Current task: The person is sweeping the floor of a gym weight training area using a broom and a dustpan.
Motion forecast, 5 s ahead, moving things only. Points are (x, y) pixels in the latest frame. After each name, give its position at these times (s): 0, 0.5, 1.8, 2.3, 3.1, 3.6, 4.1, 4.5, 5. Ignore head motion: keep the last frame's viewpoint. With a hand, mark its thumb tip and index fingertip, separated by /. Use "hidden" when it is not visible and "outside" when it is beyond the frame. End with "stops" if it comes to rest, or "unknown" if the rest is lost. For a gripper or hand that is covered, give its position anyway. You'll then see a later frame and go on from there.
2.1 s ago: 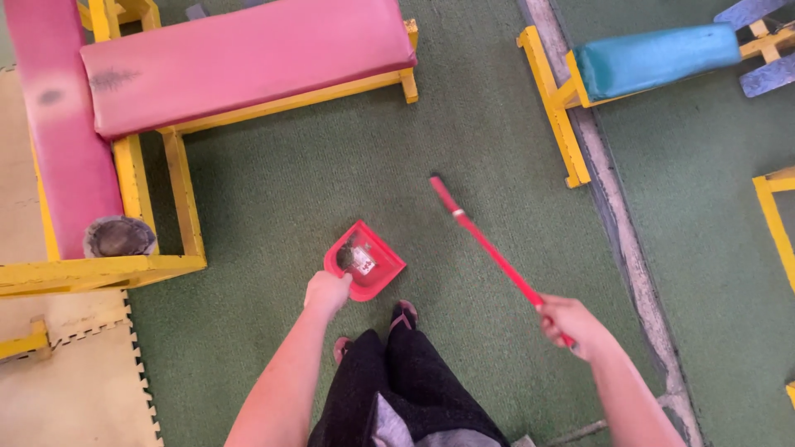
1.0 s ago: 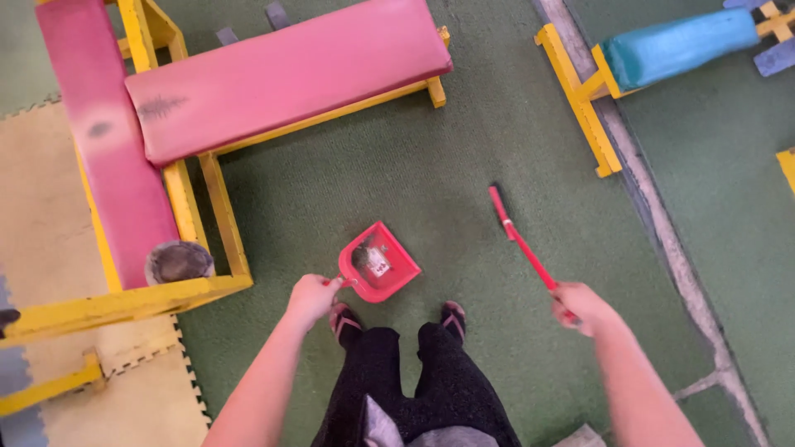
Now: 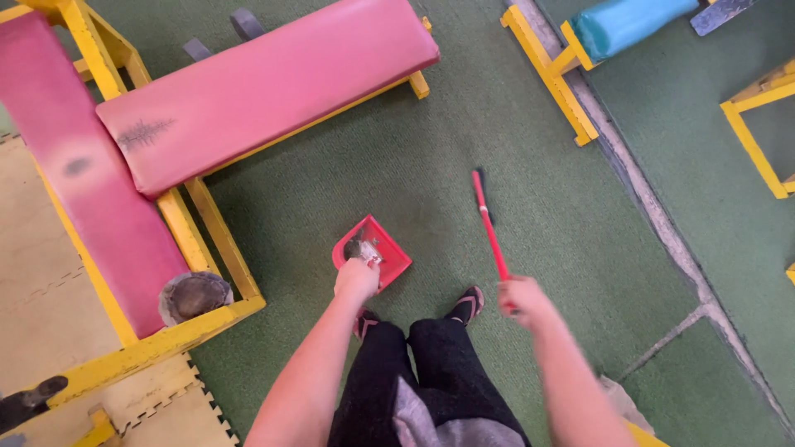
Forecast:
red long-handled dustpan: (373, 253) (359, 254) (501, 178) (519, 163) (523, 163) (509, 168) (469, 161) (449, 159) (405, 143)
red broom with black bristles: (493, 241) (401, 283) (623, 194) (538, 213) (558, 199) (614, 205) (507, 212) (515, 208) (463, 179)
left hand: (374, 264)/(374, 284) (364, 266)/(364, 288) (466, 190)/(455, 196) (503, 175)/(487, 178) (505, 175)/(494, 190) (475, 175)/(459, 175) (455, 178)/(444, 174) (413, 159)/(399, 156) (384, 156)/(376, 171)
right hand: (498, 284)/(499, 283) (429, 328)/(430, 326) (630, 235)/(627, 234) (533, 261)/(532, 259) (557, 244)/(554, 241) (651, 255)/(637, 244) (504, 257)/(498, 256) (547, 255)/(539, 244) (454, 216)/(454, 218)

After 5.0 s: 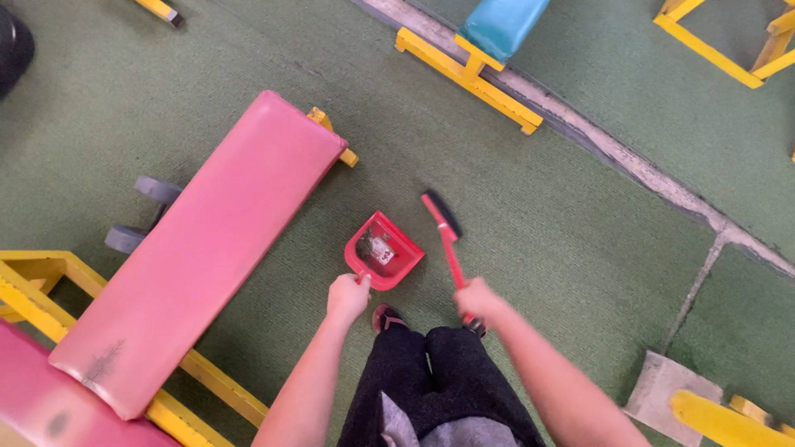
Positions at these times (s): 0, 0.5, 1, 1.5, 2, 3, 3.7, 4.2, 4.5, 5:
red long-handled dustpan: (383, 252) (394, 247) (416, 189) (429, 176) (430, 186) (427, 197) (424, 197) (368, 246) (335, 267) (325, 270)
red broom with black bristles: (452, 260) (454, 268) (481, 163) (485, 142) (521, 168) (497, 147) (494, 217) (467, 167) (416, 226) (429, 237)
left hand: (367, 276)/(365, 291) (364, 263)/(365, 274) (392, 220)/(391, 229) (420, 204)/(419, 219) (425, 208)/(424, 221) (427, 205)/(425, 220) (420, 225)/(426, 247) (337, 274)/(344, 285) (326, 282)/(325, 295) (327, 273)/(324, 287)
right hand: (458, 302)/(458, 303) (499, 306)/(480, 291) (523, 203)/(511, 200) (504, 183)/(504, 177) (588, 170)/(565, 167) (556, 162)/(539, 155) (557, 243)/(535, 229) (499, 182)/(502, 185) (439, 269)/(446, 270) (488, 238)/(475, 235)

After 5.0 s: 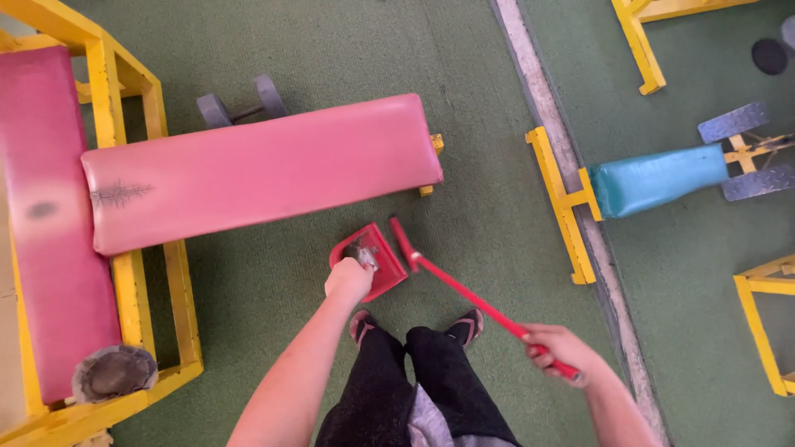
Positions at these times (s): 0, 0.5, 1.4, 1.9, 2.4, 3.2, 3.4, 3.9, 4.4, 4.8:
red long-handled dustpan: (369, 261) (369, 256) (376, 280) (363, 303) (257, 316) (245, 319) (240, 320) (239, 319) (240, 297) (241, 282)
red broom with black bristles: (475, 299) (432, 266) (456, 317) (474, 281) (436, 262) (423, 289) (401, 277) (331, 335) (416, 234) (317, 277)
left hand: (370, 265)/(357, 273) (373, 269)/(364, 271) (377, 318)/(358, 327) (322, 334)/(315, 348) (247, 333)/(235, 347) (244, 328)/(235, 337) (240, 331)/(236, 341) (238, 330)/(230, 341) (213, 321)/(204, 334) (228, 313)/(215, 330)
right hand: (529, 339)/(515, 326) (437, 311)/(438, 312) (494, 355)/(478, 342) (528, 295)/(517, 297) (447, 282)/(449, 282) (458, 327)/(453, 324) (409, 302)/(412, 304) (379, 371)/(369, 350) (430, 247)/(434, 248) (323, 334)/(326, 334)

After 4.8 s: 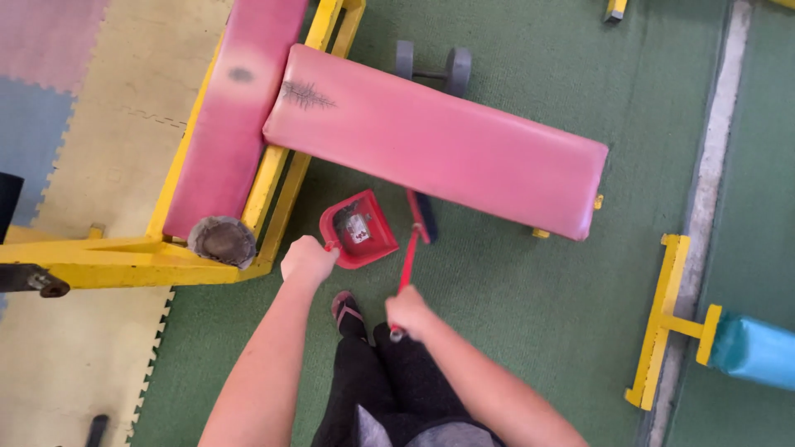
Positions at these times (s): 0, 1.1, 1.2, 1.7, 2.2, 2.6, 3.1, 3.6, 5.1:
red long-handled dustpan: (359, 230) (323, 232) (322, 230) (286, 256) (282, 254) (276, 266) (274, 263) (263, 272) (314, 340)
red broom with black bristles: (410, 257) (360, 274) (356, 273) (350, 255) (338, 260) (346, 244) (327, 272) (412, 272) (438, 385)
left hand: (337, 250)/(317, 257) (308, 255)/(295, 263) (300, 259)/(287, 271) (258, 293)/(261, 312) (261, 286)/(267, 309) (260, 294)/(263, 314) (257, 288)/(262, 308) (252, 291)/(246, 307) (273, 365)/(273, 370)
right hand: (389, 308)/(392, 311) (362, 320)/(359, 319) (366, 329)/(361, 321) (374, 305)/(373, 283) (358, 317)/(362, 291) (395, 280)/(384, 258) (361, 308)/(354, 298) (444, 318)/(437, 308) outside/(465, 434)

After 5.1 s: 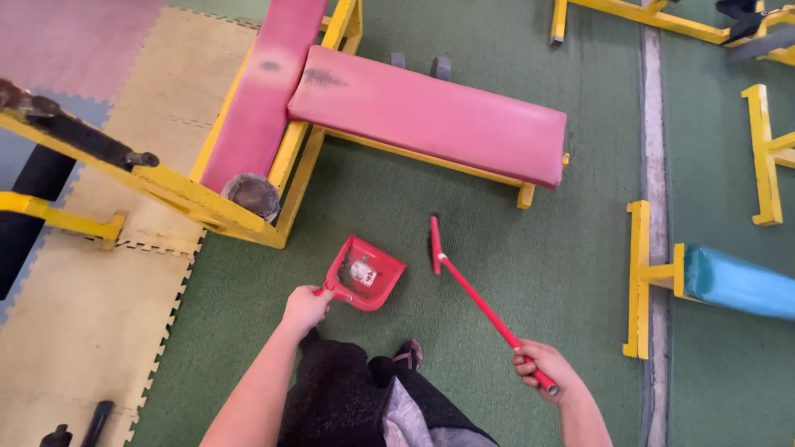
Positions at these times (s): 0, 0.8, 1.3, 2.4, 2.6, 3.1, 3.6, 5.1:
red long-handled dustpan: (364, 273) (307, 264) (297, 264) (291, 251) (288, 248) (285, 256) (278, 250) (314, 278)
red broom with black bristles: (479, 302) (344, 310) (421, 274) (395, 193) (355, 245) (371, 205) (351, 236) (371, 324)
left hand: (329, 294)/(327, 303) (299, 288)/(289, 288) (274, 287)/(271, 294) (271, 292)/(270, 299) (278, 278)/(277, 286) (280, 275)/(275, 288) (279, 269)/(275, 281) (312, 309)/(307, 314)
right hand: (518, 350)/(510, 343) (329, 363)/(330, 372) (448, 314)/(445, 312) (406, 225)/(409, 229) (369, 292)/(375, 294) (407, 223)/(403, 223) (384, 277)/(382, 264) (411, 355)/(413, 361)

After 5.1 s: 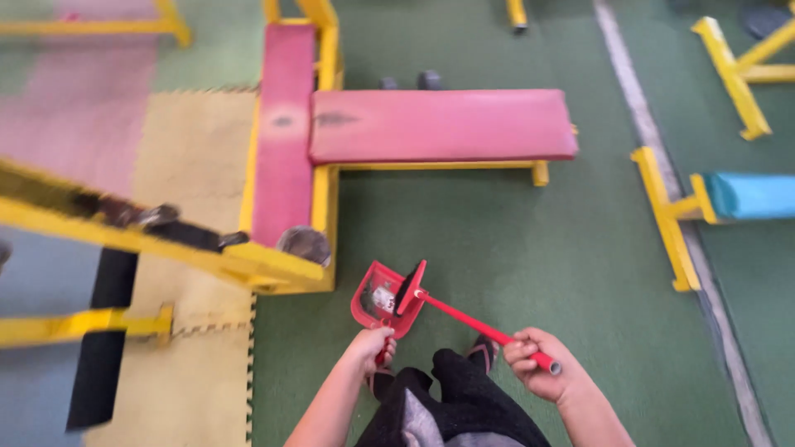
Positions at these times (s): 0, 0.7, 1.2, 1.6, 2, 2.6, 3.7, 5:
red long-handled dustpan: (384, 299) (555, 295) (644, 294) (636, 252) (617, 206) (613, 176) (627, 183) (764, 269)
red broom with black bristles: (468, 320) (698, 350) outside (771, 335) (733, 240) (714, 171) (697, 199) outside
left hand: (392, 329)/(390, 335) (527, 318)/(522, 334) (593, 300)/(592, 317) (593, 258)/(590, 275) (577, 208)/(574, 224) (573, 181)/(573, 195) (605, 195)/(607, 209) (720, 262)/(709, 264)
right hand: (517, 336)/(521, 341) (745, 387)/(748, 394) outside outside (770, 282)/(774, 290) (735, 202)/(742, 206) (750, 237)/(727, 228) outside

